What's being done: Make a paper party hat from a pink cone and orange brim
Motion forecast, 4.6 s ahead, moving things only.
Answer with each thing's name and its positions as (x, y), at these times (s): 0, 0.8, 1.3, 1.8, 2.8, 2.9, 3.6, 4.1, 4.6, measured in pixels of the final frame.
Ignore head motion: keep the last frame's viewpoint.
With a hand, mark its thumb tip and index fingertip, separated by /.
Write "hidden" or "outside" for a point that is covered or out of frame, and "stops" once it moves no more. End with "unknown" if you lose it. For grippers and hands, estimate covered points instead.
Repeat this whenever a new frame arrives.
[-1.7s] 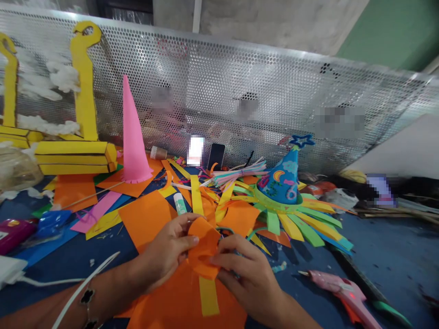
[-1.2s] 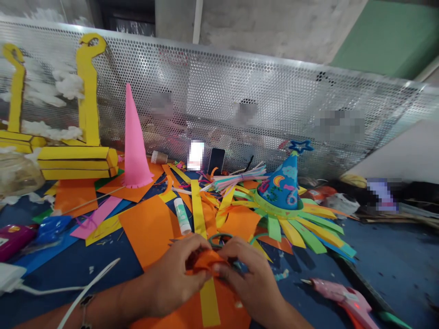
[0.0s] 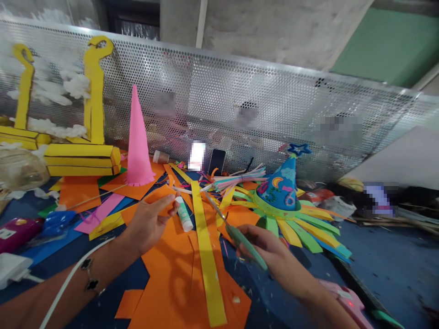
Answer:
orange flower-shaped brim: (162, 198) (179, 219) (181, 224) (181, 224) (182, 228) (183, 228) (183, 229) (186, 235) (188, 234)
green-handled scissors: (233, 231) (212, 241) (212, 245) (212, 244) (214, 254) (214, 254) (216, 254) (218, 259) (221, 250)
left hand: (178, 195)/(174, 196) (200, 226)/(195, 222) (203, 235)/(196, 231) (204, 234)/(196, 230) (198, 242)/(188, 234) (197, 243)/(188, 234) (202, 243)/(194, 237) (206, 250)/(196, 241) (200, 225)/(195, 226)
right hand: (236, 241)/(231, 245) (213, 280)/(216, 239) (215, 270)/(215, 245) (215, 273)/(214, 246) (218, 279)/(223, 265) (218, 280)/(224, 266) (215, 279)/(224, 266) (218, 283)/(226, 265) (218, 276)/(229, 268)

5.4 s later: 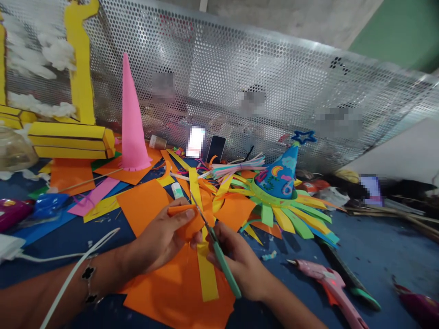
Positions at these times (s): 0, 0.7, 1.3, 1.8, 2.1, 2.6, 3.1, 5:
orange flower-shaped brim: (187, 220) (193, 232) (188, 225) (185, 225) (186, 226) (190, 226) (191, 219) (199, 241)
green-handled scissors: (213, 238) (219, 235) (223, 233) (212, 232) (212, 233) (217, 231) (226, 210) (214, 218)
left hand: (197, 209)/(192, 213) (203, 223)/(199, 227) (201, 214)/(194, 222) (198, 217)/(194, 216) (200, 217)/(196, 218) (200, 217)/(196, 222) (188, 200)/(198, 205) unknown

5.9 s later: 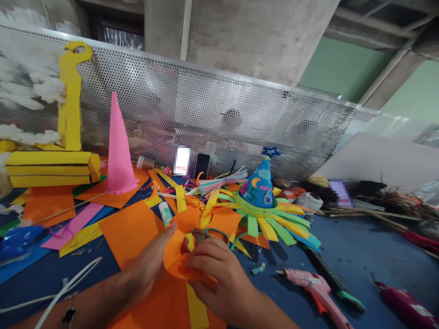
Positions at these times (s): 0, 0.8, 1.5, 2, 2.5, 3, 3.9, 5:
orange flower-shaped brim: (181, 249) (193, 241) (201, 233) (199, 228) (192, 246) (215, 239) hidden hidden
pink cone: (119, 154) (119, 154) (119, 154) (119, 154) (119, 154) (119, 154) (124, 140) (161, 265)
right hand: (195, 275)/(183, 266) (190, 276)/(196, 257) (187, 273)/(192, 257) (225, 232)/(217, 232) (224, 225)/(221, 221) (228, 225)/(229, 210) unknown

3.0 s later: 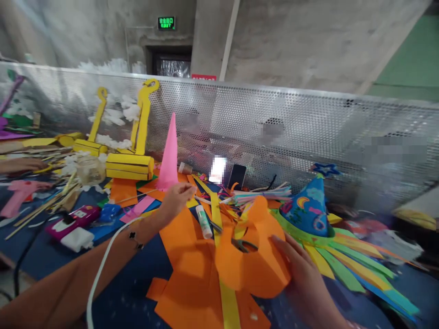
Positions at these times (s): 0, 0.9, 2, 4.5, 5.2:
orange flower-shaped brim: (252, 253) hidden hidden (201, 279) (206, 275)
pink cone: (169, 160) (179, 151) (215, 250) (218, 225) (218, 225)
left hand: (196, 186)/(194, 191) (189, 167)/(182, 158) (210, 230)/(204, 174) (173, 238)/(182, 223) unknown

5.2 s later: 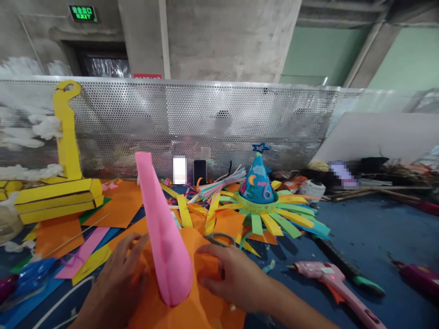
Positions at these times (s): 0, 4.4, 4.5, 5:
orange flower-shaped brim: (180, 288) (164, 301) (162, 304) (162, 300)
pink cone: (165, 242) (154, 234) (153, 233) (161, 222)
right hand: (206, 281)/(196, 253) (187, 295)/(173, 283) (187, 296)/(177, 287) (192, 277)/(182, 274)

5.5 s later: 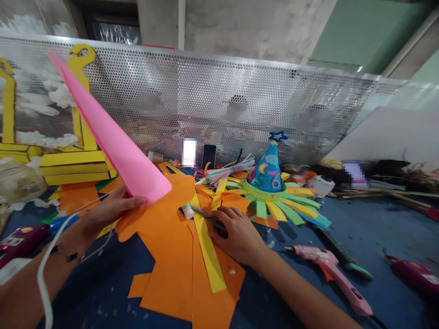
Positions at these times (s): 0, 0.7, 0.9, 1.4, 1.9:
orange flower-shaped brim: (156, 207) (160, 208) (160, 209) (160, 203) (164, 243)
green-handled scissors: (211, 219) (217, 214) (217, 214) (230, 216) (230, 216)
pink cone: (122, 149) (122, 150) (125, 150) (113, 147) (154, 176)
left hand: (147, 198)/(154, 185) (150, 200)/(156, 184) (151, 199)/(154, 181) (147, 196)/(150, 182) (155, 239)/(172, 209)
right hand: (213, 231)/(211, 215) (216, 224)/(219, 216) (217, 221)/(220, 216) (185, 224)/(179, 214) (216, 204)/(203, 198)

